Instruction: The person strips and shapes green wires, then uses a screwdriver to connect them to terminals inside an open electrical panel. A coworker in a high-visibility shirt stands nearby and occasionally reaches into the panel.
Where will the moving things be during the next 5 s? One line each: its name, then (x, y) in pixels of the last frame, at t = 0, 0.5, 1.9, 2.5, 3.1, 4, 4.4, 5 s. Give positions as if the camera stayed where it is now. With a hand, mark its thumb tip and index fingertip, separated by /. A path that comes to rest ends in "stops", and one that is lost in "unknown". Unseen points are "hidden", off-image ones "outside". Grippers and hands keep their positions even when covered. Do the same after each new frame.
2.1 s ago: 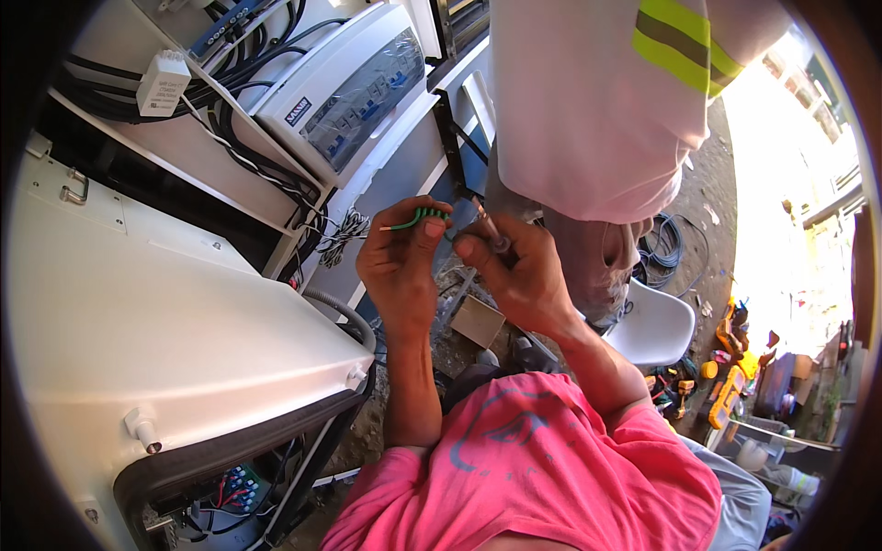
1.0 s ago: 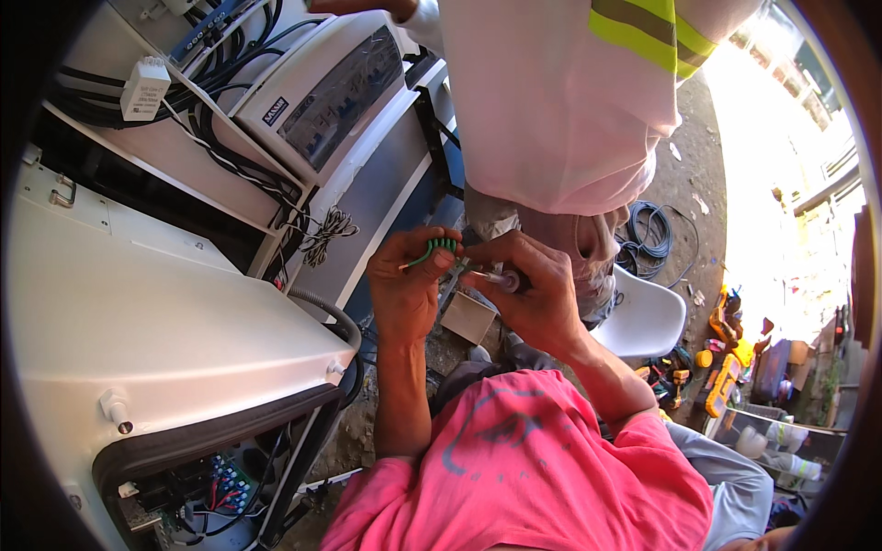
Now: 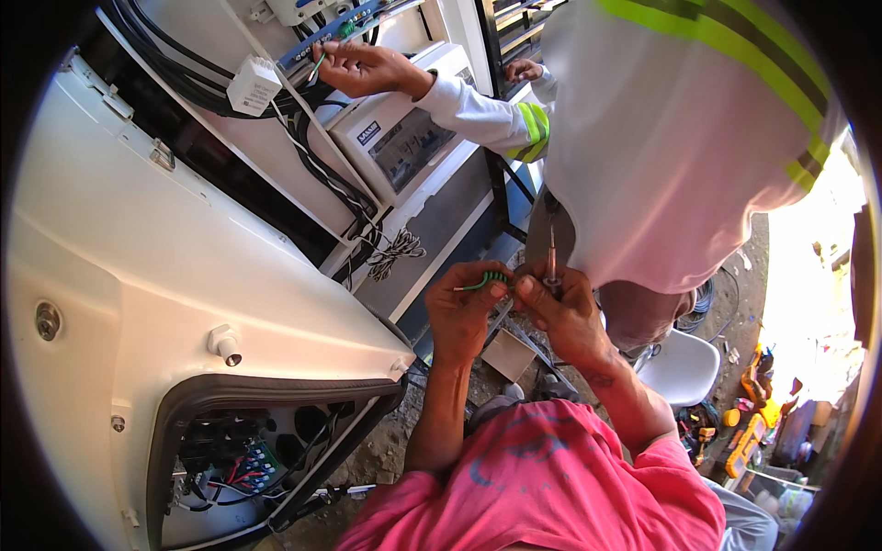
coiled green wire: (493, 277) (491, 271) (497, 250) (518, 238) (511, 255) (477, 256) (476, 245) (479, 230)
clear-handled screwdriver: (553, 269) (553, 277) (568, 243) (580, 223) (555, 233) (524, 234) (531, 230) (538, 216)
left hand: (499, 289)/(491, 266) (504, 283)/(491, 256) (510, 257)/(499, 225) (514, 249)/(500, 230) (509, 260)/(500, 248) (472, 259)/(462, 246) (467, 248)/(462, 241) (464, 230)/(456, 221)
right hand: (519, 280)/(515, 292) (516, 280)/(523, 273) (528, 248)/(518, 255) (533, 238)/(526, 233) (522, 241)/(511, 249) (486, 248)/(479, 253) (483, 243)/(481, 244) (492, 228)/(487, 224)

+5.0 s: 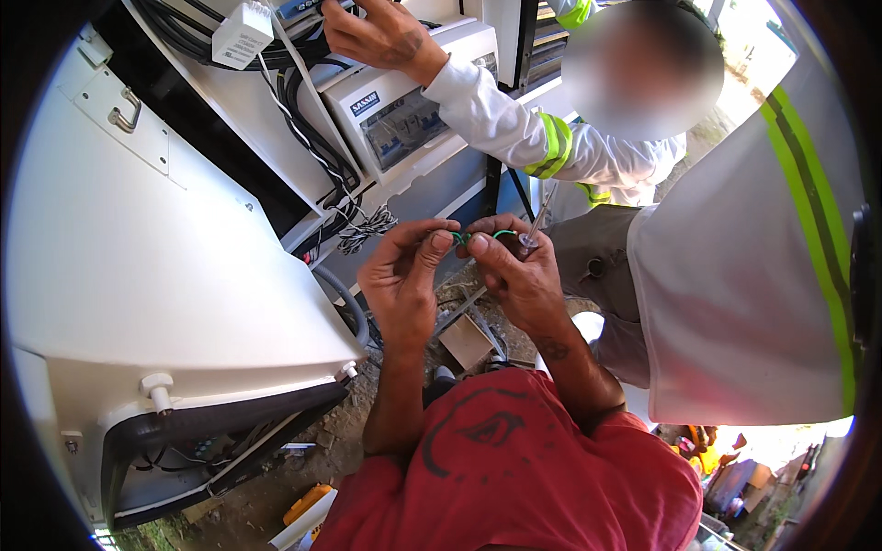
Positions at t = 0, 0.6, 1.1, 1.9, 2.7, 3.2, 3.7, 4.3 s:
coiled green wire: (462, 238) (467, 236) (464, 218) (441, 202) (434, 200) (415, 31) outside outside
clear-handled screwdriver: (529, 238) (531, 235) (527, 226) (522, 234) (529, 230) (528, 120) (540, 103) hidden
left hand: (445, 236)/(439, 223) (435, 229)/(429, 220) (437, 214)/(435, 204) (418, 193)/(427, 187) (453, 205)/(436, 180) (429, 36)/(409, 23) outside outside
right hand: (476, 240)/(472, 232) (475, 241)/(466, 230) (473, 222)/(466, 211) (465, 223)/(470, 203) (473, 214)/(475, 211) (497, 126)/(502, 103) (528, 106)/(523, 94) outside

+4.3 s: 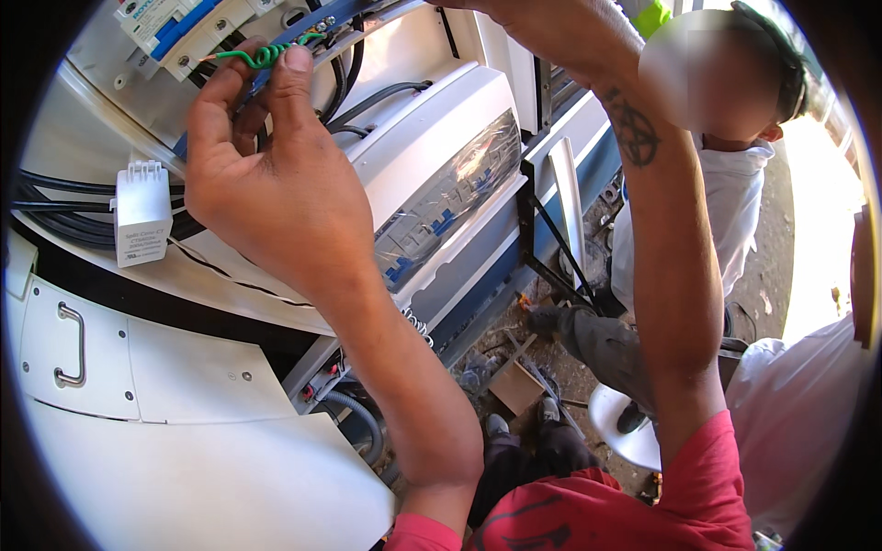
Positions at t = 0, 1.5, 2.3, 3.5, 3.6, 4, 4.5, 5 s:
coiled green wire: (269, 55) outside (429, 29) (442, 17) (444, 16) (442, 18) (435, 20) (431, 22)
clear-handled screwdriver: hidden outside (535, 23) outside outside outside outside outside
left hand: (296, 52)/(267, 59) (432, 14)/outside (447, 27)/(414, 9) (457, 28)/outside (460, 29)/outside (464, 26)/(436, 4) (438, 29)/outside (439, 34)/outside
right hand: outside outside (539, 34)/(534, 5) outside outside outside outside outside

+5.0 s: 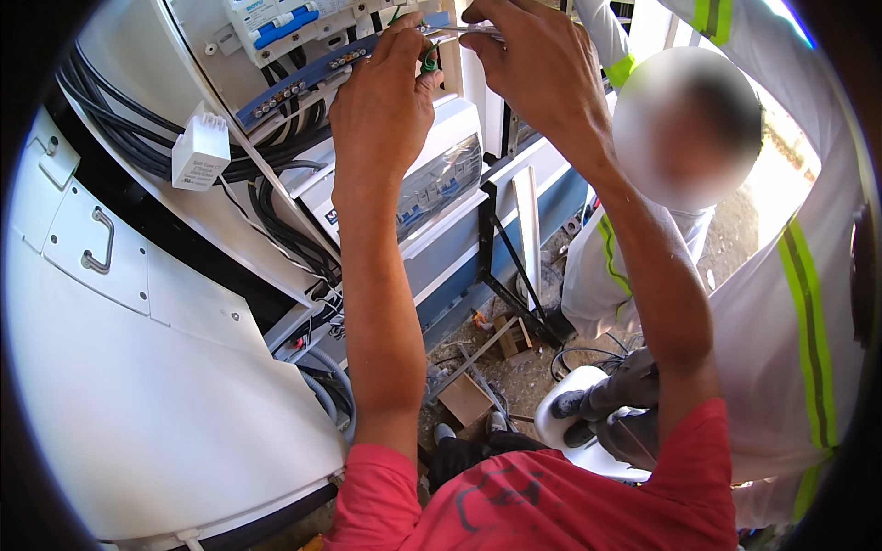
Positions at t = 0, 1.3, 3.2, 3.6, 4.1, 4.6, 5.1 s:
clear-handled screwdriver: (475, 30) (461, 34) (474, 39) (472, 35) (471, 21) (454, 12) (444, 14)
right hand: (468, 25)/(486, 21) (473, 35)/(489, 24) (480, 32)/(478, 20) (461, 40)/(479, 34) (456, 34)/(457, 30) (437, 28)/(440, 31) (428, 33)/(435, 31)

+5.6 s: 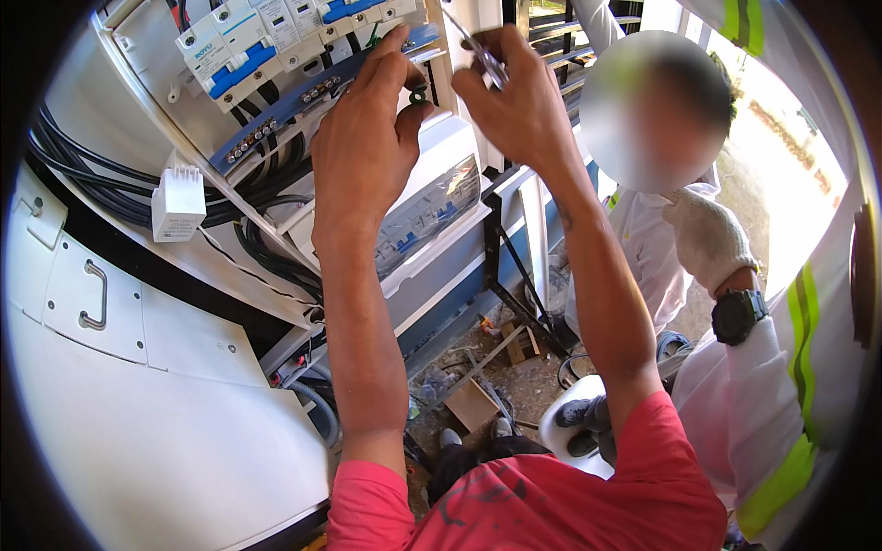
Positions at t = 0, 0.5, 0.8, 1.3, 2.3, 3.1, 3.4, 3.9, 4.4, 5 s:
clear-handled screwdriver: (484, 56) (483, 77) (463, 63) (483, 82) (474, 59) (450, 51) (453, 56) (457, 53) stops
left hand: (417, 104)/(411, 32) (418, 105)/(407, 33) (422, 105)/(409, 34) (429, 100)/(410, 33) (422, 96)/(408, 31) (420, 96)/(409, 31) (421, 97)/(409, 31) (422, 100)/(407, 33) (447, 108)/(380, 46) (426, 111)/(375, 56)
right hand: (462, 68)/(473, 52) (492, 90)/(488, 68) (488, 94)/(478, 67) (491, 98)/(482, 74) (469, 54)/(498, 46) (465, 61)/(499, 68) (440, 56)/(484, 71) (472, 65)/(477, 38) (458, 66)/(486, 58) (469, 50)/(496, 64)

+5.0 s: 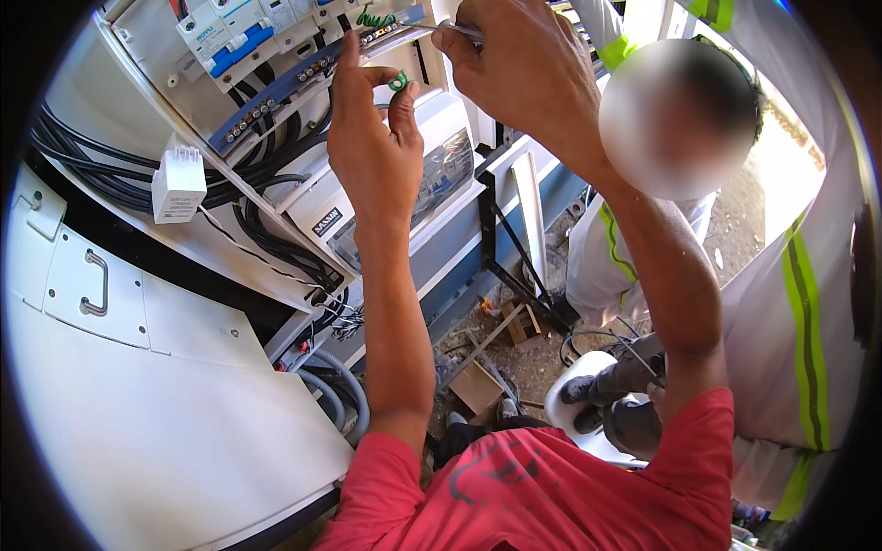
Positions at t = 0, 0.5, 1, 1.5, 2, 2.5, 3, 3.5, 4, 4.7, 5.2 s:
coiled green wire: (398, 83) (415, 55) (403, 47) (426, 59) (425, 56) (417, 59) (415, 62) (416, 61) (332, 49) (335, 27) (342, 20)
clear-handled screwdriver: (452, 29) (450, 26) (429, 25) (438, 25) (429, 23) (437, 23) (433, 25) (441, 27) (423, 27) (445, 26) (436, 36)
left hand: (417, 87)/(366, 36) (428, 67)/(377, 16) (414, 54)/(392, 40) (437, 70)/(393, 23) (438, 64)/(375, 15) (424, 69)/(372, 16) (422, 68)/(376, 15) (426, 70)/(376, 18) (355, 48)/(349, 44) (359, 26)/(346, 38) (371, 16)/(356, 36)
right hand: (457, 25)/(484, 38) (457, 29)/(484, 42) (450, 19)/(482, 37) (462, 32)/(473, 27) (449, 18)/(481, 38) (452, 32)/(464, 22) (437, 42)/(463, 38) (446, 23)/(467, 51) (442, 21)/(464, 19) (456, 24)/(496, 34) (439, 39)/(470, 45)

